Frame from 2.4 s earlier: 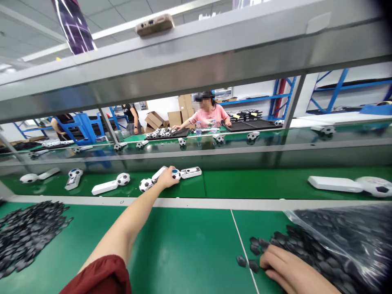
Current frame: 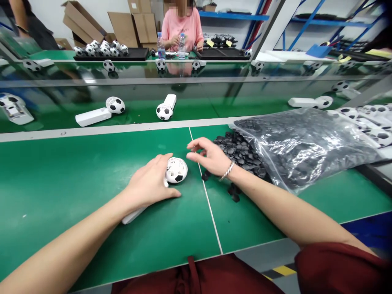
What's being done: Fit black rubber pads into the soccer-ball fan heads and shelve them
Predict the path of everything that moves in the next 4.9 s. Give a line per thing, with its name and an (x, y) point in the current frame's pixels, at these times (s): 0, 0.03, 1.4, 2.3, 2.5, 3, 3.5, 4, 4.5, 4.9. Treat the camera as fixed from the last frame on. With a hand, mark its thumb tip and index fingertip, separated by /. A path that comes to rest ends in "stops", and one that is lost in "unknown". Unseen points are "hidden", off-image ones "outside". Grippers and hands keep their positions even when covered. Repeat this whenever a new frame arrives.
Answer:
white soccer-ball handheld fan: (167, 180) (167, 180) (161, 166) (162, 166) (162, 166) (161, 162) (168, 160) (167, 161) (168, 160) (171, 161)
black rubber pad: (179, 178) (179, 177) (168, 177) (166, 177) (167, 177) hidden hidden hidden hidden hidden
black rubber pad: (192, 154) (192, 154) (187, 168) (181, 178) (180, 178) (174, 176) (167, 180) stops
black rubber pad: hidden hidden hidden hidden hidden hidden (197, 149) (185, 172) (180, 177) (181, 178)
left hand: (181, 189)/(173, 156) (181, 191)/(172, 155) (169, 180)/(179, 151) (184, 182)/(179, 159) (184, 181)/(179, 159) (183, 181)/(175, 155) (173, 184)/(182, 160) (176, 183)/(182, 161) (183, 180)/(184, 164) (179, 182)/(185, 167)
right hand: (187, 158)/(188, 150) (191, 154)/(191, 147) (189, 170)/(186, 169) (180, 180)/(178, 159) (179, 181)/(178, 158) (203, 152)/(201, 152) (199, 152)/(195, 150) (187, 174)/(185, 173) (180, 177)/(184, 176) (186, 162)/(190, 161)

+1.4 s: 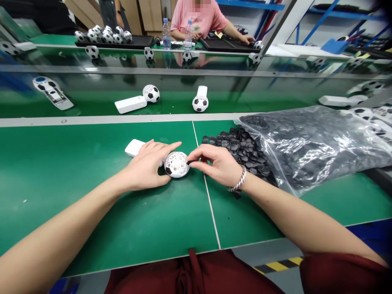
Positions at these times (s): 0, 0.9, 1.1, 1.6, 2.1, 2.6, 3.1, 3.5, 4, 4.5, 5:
white soccer-ball handheld fan: (162, 159) (163, 159) (164, 159) (163, 155) (170, 153) (169, 154) (170, 154) (174, 154) (172, 155) (170, 152) (174, 153)
black rubber pad: (189, 163) (183, 172) (182, 172) (175, 170) (168, 174) (168, 174) (167, 173) (167, 174) (166, 175) hidden hidden
black rubber pad: hidden hidden hidden hidden (200, 144) (187, 167) (182, 171) (182, 172) (181, 173) (168, 170) (166, 171)
black rubber pad: hidden hidden hidden hidden hidden hidden hidden hidden hidden (210, 144) (193, 155)
left hand: (170, 174)/(181, 145) (185, 176)/(181, 153) (185, 175)/(181, 152) (184, 175)/(177, 149) (174, 177)/(184, 154) (176, 177)/(184, 155) (184, 174)/(186, 158) (180, 176)/(187, 161) (183, 180)/(187, 162) (170, 173)/(177, 154) (172, 173)/(176, 155)
right hand: (191, 164)/(188, 163) (182, 174)/(180, 152) (180, 175)/(180, 151) (206, 147)/(204, 147) (201, 146)/(197, 145) (189, 169)/(187, 168) (182, 171)/(186, 170) (188, 156)/(192, 155) (208, 144)/(207, 145) (213, 145)/(211, 144) (194, 155)/(192, 155)

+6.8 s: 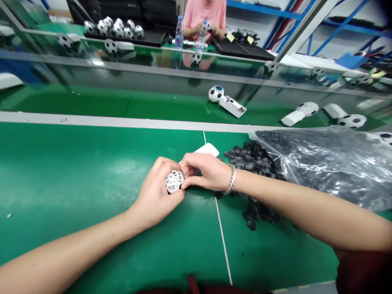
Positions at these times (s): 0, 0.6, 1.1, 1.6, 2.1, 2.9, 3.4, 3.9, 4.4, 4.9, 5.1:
white soccer-ball handheld fan: (185, 171) (165, 95) (182, 100) stops
white soccer-ball handheld fan: (227, 101) (238, 100) (234, 97) (171, 174) (182, 201) (179, 196) (179, 194) (181, 195) (169, 192) stops
black rubber pad: hidden hidden hidden hidden (212, 159) (192, 195) (189, 191) (189, 189) (177, 189) (175, 189) (174, 191)
black rubber pad: hidden hidden hidden hidden hidden hidden hidden hidden (214, 172) (207, 179) (200, 192)
left hand: (181, 189)/(184, 178) (172, 86)/(162, 84) (198, 105)/(188, 101) (180, 171)/(179, 149) (186, 198)/(188, 170) (189, 197)/(184, 161) (189, 193)/(185, 164) (190, 191)/(185, 166) (167, 184)/(184, 162) (166, 182)/(189, 164) (168, 187)/(189, 167)
right hand: (178, 192)/(187, 179) (240, 108)/(247, 99) (231, 105)/(230, 115) (211, 151)/(209, 151) (213, 159)/(213, 157) (193, 196)/(196, 193) (190, 193)/(191, 169) (190, 188)/(191, 169) (214, 174)/(212, 172) (209, 180)/(208, 179) (201, 195)/(199, 194)

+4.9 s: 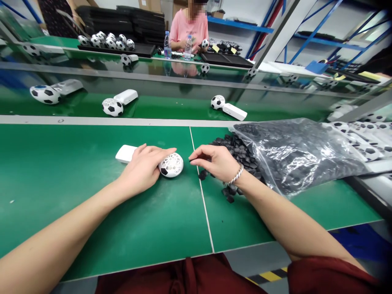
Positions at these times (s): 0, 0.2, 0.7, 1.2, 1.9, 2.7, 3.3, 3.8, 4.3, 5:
white soccer-ball handheld fan: (157, 162) (156, 163) (157, 162) (159, 161) (162, 161) (167, 160) (168, 159) stops
black rubber pad: (190, 161) (183, 170) (178, 172) (177, 173) (175, 177) (173, 178) (171, 179) hidden hidden (165, 178)
black rubber pad: hidden hidden hidden hidden (204, 149) (182, 164) (187, 161) (180, 176) stops
left hand: (156, 166)/(175, 151) (157, 170)/(176, 152) (179, 176)/(177, 154) (177, 175)/(176, 154) (181, 180)/(180, 155) (181, 170)/(181, 168) (182, 180)/(180, 157) (174, 181)/(181, 162) (177, 178)/(180, 162) (183, 182)/(182, 163)
right hand: (192, 162)/(192, 161) (184, 171)/(183, 171) (178, 173)/(179, 162) (176, 176)/(176, 156) (204, 149)/(202, 152) (186, 163)/(178, 163) (190, 163)/(184, 163) (183, 176)/(183, 176) (178, 176)/(182, 174) (191, 176)/(194, 171)

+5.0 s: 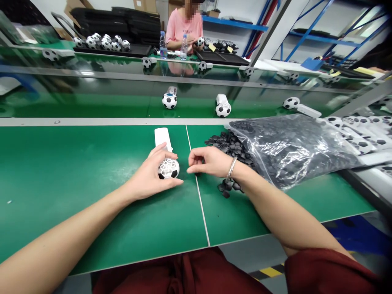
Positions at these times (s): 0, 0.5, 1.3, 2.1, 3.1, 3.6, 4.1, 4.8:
white soccer-ball handheld fan: (166, 156) (168, 157) (166, 156) (170, 159) (162, 159) (144, 152) (173, 94) (203, 93)
white soccer-ball handheld fan: hidden (48, 82) (48, 82) (48, 82) (48, 82) (48, 82) (48, 82) (115, 90)
black rubber pad: hidden (197, 172) (195, 174) (178, 169) (172, 174) hidden hidden hidden
left hand: (178, 179)/(177, 161) (175, 180)/(178, 164) (174, 181)/(176, 159) (171, 179)/(170, 160) (172, 179)/(176, 164) (135, 136)/(148, 145) (146, 131)/(145, 130) (123, 91)/(113, 91)
right hand: (187, 173)/(190, 168) (200, 176)/(197, 170) (195, 178)/(197, 176) (180, 171)/(178, 172) (170, 174)/(178, 172) (173, 155)/(167, 141) (177, 106)/(181, 105) (213, 141)/(212, 136)

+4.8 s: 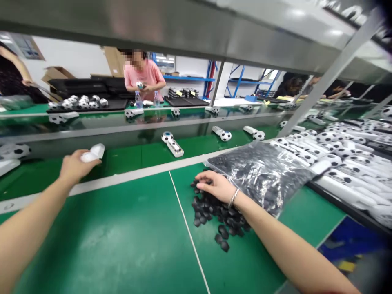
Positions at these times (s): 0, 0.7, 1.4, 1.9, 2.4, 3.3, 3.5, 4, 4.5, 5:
white soccer-ball handheld fan: (92, 155) (139, 243) (159, 243) (167, 249) (167, 250) (161, 239) (161, 235) (159, 243) (160, 239) (162, 241)
black rubber pad: hidden (197, 221) (190, 223) (183, 239) (180, 239) (171, 235) (165, 237) (164, 243) (163, 241) hidden
black rubber pad: hidden hidden hidden hidden hidden (197, 222) (190, 216) (180, 240) (178, 236) (173, 253)
left hand: (101, 153)/(90, 153) (125, 270)/(147, 229) (175, 237)/(169, 201) (184, 242)/(177, 204) (182, 241)/(177, 208) (161, 235)/(171, 204) (155, 234)/(174, 205) (188, 247)/(177, 208) (182, 237)/(177, 211) (178, 259)/(184, 221)
right hand: (198, 184)/(196, 179) (200, 223)/(197, 222) (193, 222)/(189, 224) (188, 236)/(187, 238) (182, 241)/(186, 224) (197, 224)/(196, 223) (194, 217)/(193, 219) (184, 237)/(180, 242) (178, 239)/(172, 211) (197, 203)/(196, 202)

